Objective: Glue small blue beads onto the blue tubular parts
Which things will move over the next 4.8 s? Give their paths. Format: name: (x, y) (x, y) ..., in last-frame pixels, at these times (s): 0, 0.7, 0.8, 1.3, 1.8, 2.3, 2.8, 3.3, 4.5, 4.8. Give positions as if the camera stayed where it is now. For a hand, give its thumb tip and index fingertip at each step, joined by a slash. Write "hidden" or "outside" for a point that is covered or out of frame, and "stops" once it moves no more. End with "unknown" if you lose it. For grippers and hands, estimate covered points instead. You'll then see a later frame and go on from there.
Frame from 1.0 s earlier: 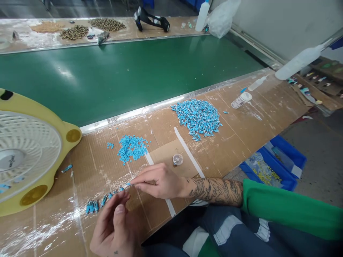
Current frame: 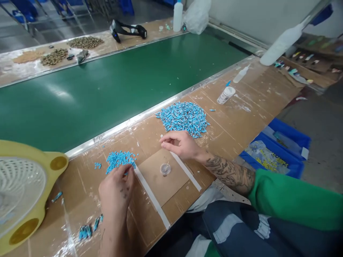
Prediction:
thin wooden glue stick: (167, 166) (167, 166) (167, 166) (167, 167) (166, 168) (165, 169) (152, 170) (152, 172) (167, 167) (167, 167)
blue tubular part: hidden hidden hidden hidden hidden hidden hidden hidden (155, 151) (150, 164)
left hand: (131, 170)/(132, 169) (140, 152)/(137, 159) (139, 152)/(136, 159) (139, 153)/(137, 158) (145, 159)/(144, 162) (145, 175)/(147, 175) (150, 176)/(150, 176) (150, 176)/(151, 175) (148, 174)/(148, 174) (147, 174)/(147, 174)
right hand: (163, 146)/(161, 145) (170, 150)/(166, 150) (170, 151)/(166, 151) (171, 162)/(168, 161) (168, 165)/(169, 165) (166, 165)/(168, 167) (156, 160)/(159, 166) (156, 162)/(159, 168) (159, 151)/(155, 149) (158, 168)/(153, 166)

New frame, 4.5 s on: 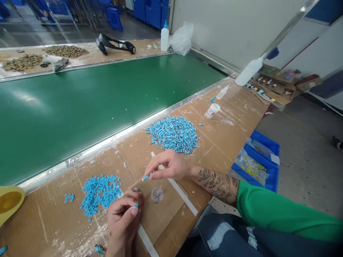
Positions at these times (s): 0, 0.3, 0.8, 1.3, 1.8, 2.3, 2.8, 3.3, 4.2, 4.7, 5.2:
blue tubular part: (145, 178) (139, 199) (141, 202) (142, 200) (144, 198) (146, 201) (145, 202) (142, 203) (112, 240) stops
left hand: (136, 208)/(137, 207) (135, 209)/(136, 208) (136, 209)/(136, 207) (138, 205)/(138, 203) (141, 203)/(141, 202) (142, 207)/(144, 206) (141, 209)/(143, 207) (137, 213)/(137, 209) (81, 237)/(81, 236) (100, 211)/(100, 212) (102, 212)/(102, 213)
right hand: (149, 177)/(145, 174) (148, 201)/(143, 199) (147, 204)/(142, 201) (146, 199)/(141, 197) (148, 198)/(145, 197) (148, 201)/(145, 198) (146, 204)/(145, 201) (144, 206)/(142, 202) (136, 251)/(139, 243) (159, 192)/(158, 195) (164, 185)/(164, 187)

